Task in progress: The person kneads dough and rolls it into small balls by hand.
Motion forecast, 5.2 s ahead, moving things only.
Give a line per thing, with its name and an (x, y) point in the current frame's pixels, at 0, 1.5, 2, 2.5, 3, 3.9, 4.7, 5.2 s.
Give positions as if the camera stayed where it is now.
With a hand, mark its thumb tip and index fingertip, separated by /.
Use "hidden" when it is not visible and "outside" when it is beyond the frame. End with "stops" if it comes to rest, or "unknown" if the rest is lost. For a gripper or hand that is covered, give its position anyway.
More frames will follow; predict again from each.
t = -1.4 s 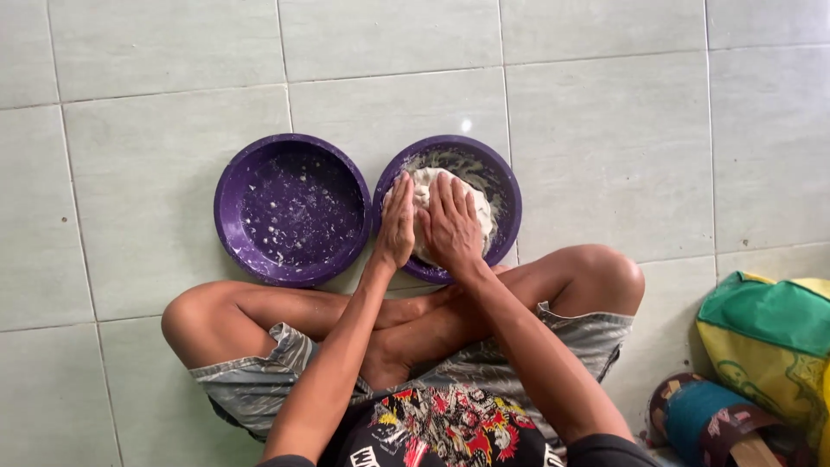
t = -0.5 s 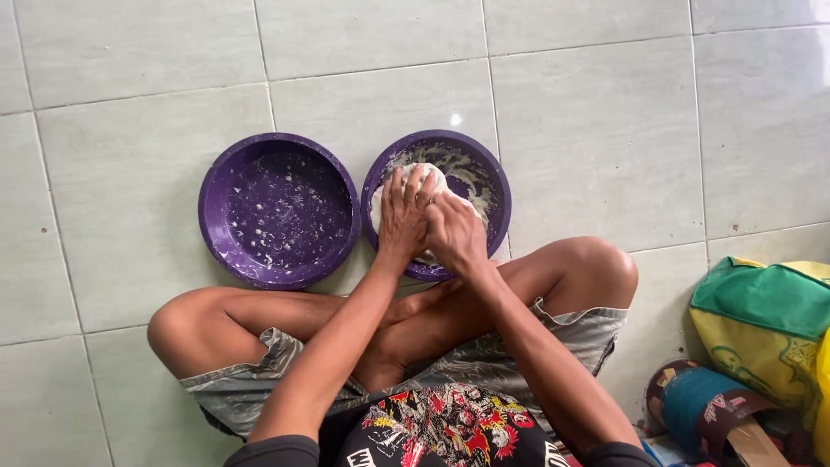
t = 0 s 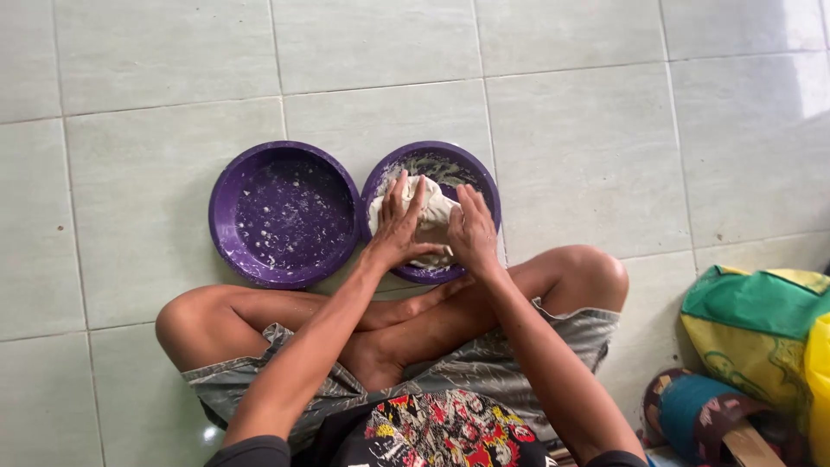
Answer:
large lump of white dough: (418, 218) (431, 219) (421, 209) (440, 216) (429, 207) (435, 207) stops
left hand: (447, 249)/(422, 177) (448, 256)/(435, 182) (435, 241)/(433, 192) (422, 261)/(388, 199) (424, 264)/(388, 198) (409, 251)/(379, 186) stops
right hand: (454, 212)/(456, 186) (480, 222)/(480, 196) (435, 216)/(435, 181) (409, 211)/(410, 181) (407, 204)/(428, 169) (397, 216)/(391, 184) (391, 214)/(392, 184) (393, 227)/(390, 221)

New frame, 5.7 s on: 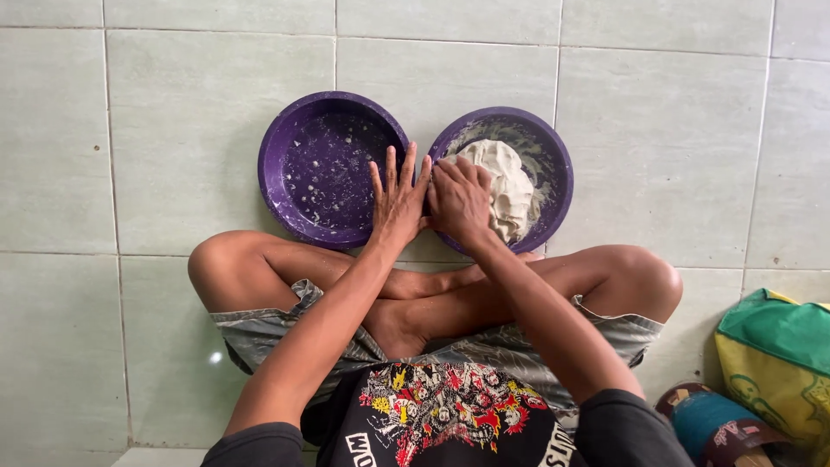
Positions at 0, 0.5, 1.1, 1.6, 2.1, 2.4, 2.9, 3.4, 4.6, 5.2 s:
left hand: (441, 224)/(431, 158) (449, 227)/(431, 156) (448, 229)/(429, 159) (448, 228)/(430, 156) (448, 229)/(428, 155) (449, 228)/(429, 154) (448, 229)/(429, 155) (449, 228)/(429, 154) (456, 191)/(436, 151) (519, 244)/(521, 190)
right hand: (432, 186)/(437, 172) (455, 207)/(450, 202) (452, 189)/(469, 168) (465, 215)/(455, 194) (458, 188)/(487, 176) (485, 210)/(487, 204) (472, 188)/(491, 192) (468, 183)/(486, 188) (491, 186)/(481, 179) (523, 198)/(494, 171)

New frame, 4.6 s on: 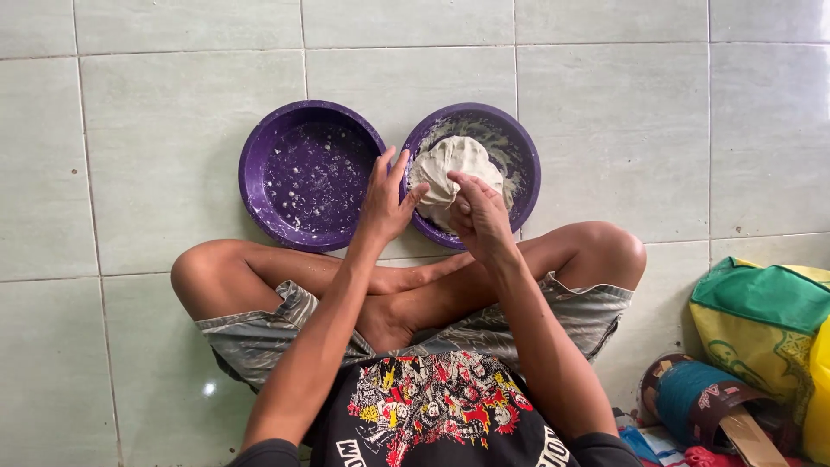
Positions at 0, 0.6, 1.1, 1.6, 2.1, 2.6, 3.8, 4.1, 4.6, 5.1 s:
small white dough ball: hidden hidden hidden (460, 256) (455, 253) hidden (437, 241) hidden hidden hidden
left hand: (428, 185)/(407, 150) (486, 221)/(485, 174) (437, 209)/(446, 155) (459, 251)/(459, 186) (435, 236)/(438, 162) (428, 218)/(435, 166) (426, 207)/(429, 156) (435, 215)/(436, 159) (413, 206)/(406, 159) (424, 219)/(415, 161)
right hand: (460, 176)/(450, 170) (489, 183)/(462, 162) (490, 206)/(469, 172) (520, 209)/(489, 158) (486, 208)/(472, 165) (490, 214)/(476, 166) (484, 196)/(461, 155) (466, 195)/(452, 166) (448, 203)/(431, 170) (445, 213)/(426, 181)

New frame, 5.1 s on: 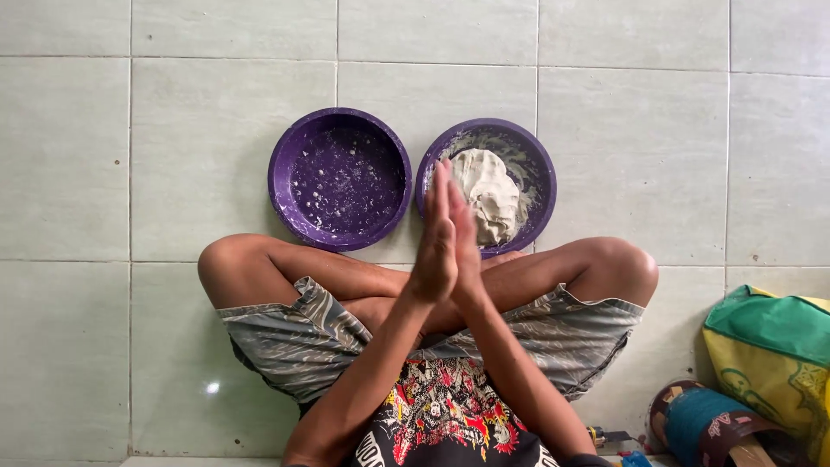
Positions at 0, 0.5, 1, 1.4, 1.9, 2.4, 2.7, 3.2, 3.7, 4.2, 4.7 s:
left hand: (444, 220)/(439, 166) (436, 215)/(432, 170) (434, 238)/(433, 189) (428, 209)/(424, 170) (430, 192)/(433, 159) (413, 180)/(388, 169) (418, 185)/(400, 170) (421, 202)/(407, 178) (423, 204)/(406, 176) (414, 200)/(399, 170) (407, 193)/(390, 164)
right hand: (463, 218)/(447, 187) (484, 218)/(457, 176) (477, 217)/(447, 175) (476, 209)/(458, 174) (455, 200)/(470, 172) (475, 185)/(487, 169) (457, 164)/(464, 152) (495, 199)/(495, 178) (476, 170)/(471, 163) (527, 165)/(526, 157) (509, 169)/(492, 167)

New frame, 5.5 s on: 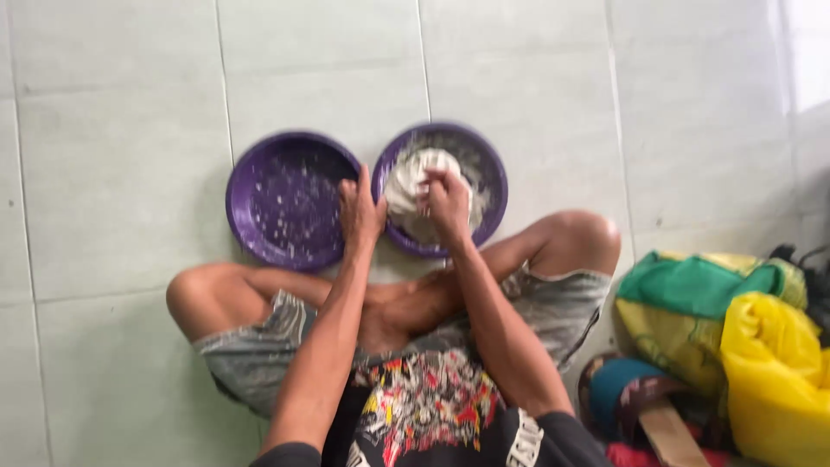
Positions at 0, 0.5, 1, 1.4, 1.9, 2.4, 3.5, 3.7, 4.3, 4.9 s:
small white dough ball: hidden hidden hidden hidden hidden (429, 212) (431, 220) (413, 226) (424, 221) (422, 224)
left hand: (384, 194)/(361, 160) (390, 160)/(385, 132) (397, 171)/(401, 129) (408, 181)/(407, 137) (401, 180)/(405, 130) (412, 191)/(411, 143) (414, 201)/(419, 153) (391, 186)/(393, 132) (407, 214)/(409, 157) (395, 199)/(394, 142)
right hand: (434, 174)/(426, 165) (411, 186)/(419, 141) (416, 168)/(410, 139) (427, 161)/(418, 131) (430, 168)/(413, 136) (451, 163)/(429, 130) (464, 166)/(441, 131) (432, 193)/(412, 161) (437, 188)/(413, 155) (443, 180)/(424, 147)

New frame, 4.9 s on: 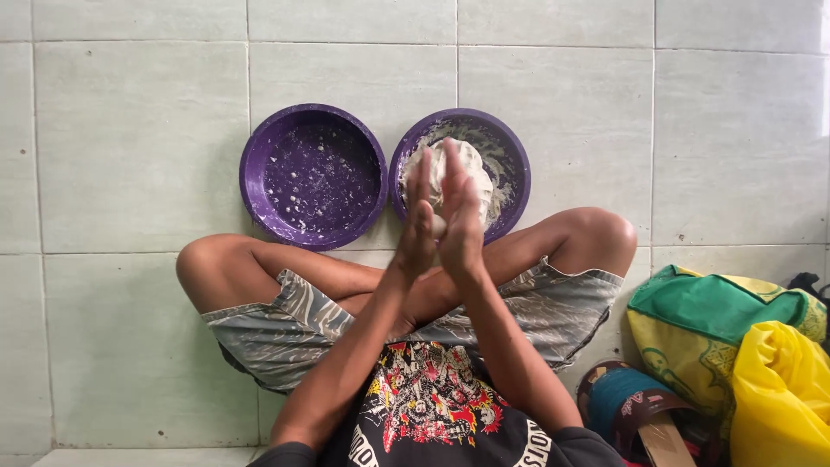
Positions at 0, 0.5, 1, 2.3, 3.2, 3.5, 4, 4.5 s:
small white dough ball: (437, 226) (439, 227) (403, 226) (367, 187) stops
left hand: (413, 199)/(415, 137) (422, 216)/(427, 153) (365, 191)/(372, 129) (354, 180)/(356, 171) (428, 208)/(427, 176) (428, 209)/(425, 176) (429, 209)/(425, 177) (417, 204)/(417, 181)
right hand: (464, 182)/(446, 144) (468, 176)/(457, 140) (428, 198)/(401, 167) (390, 211)/(388, 188) (452, 215)/(445, 208) (439, 207)/(445, 186) (454, 206)/(458, 199) (436, 199)/(442, 186)

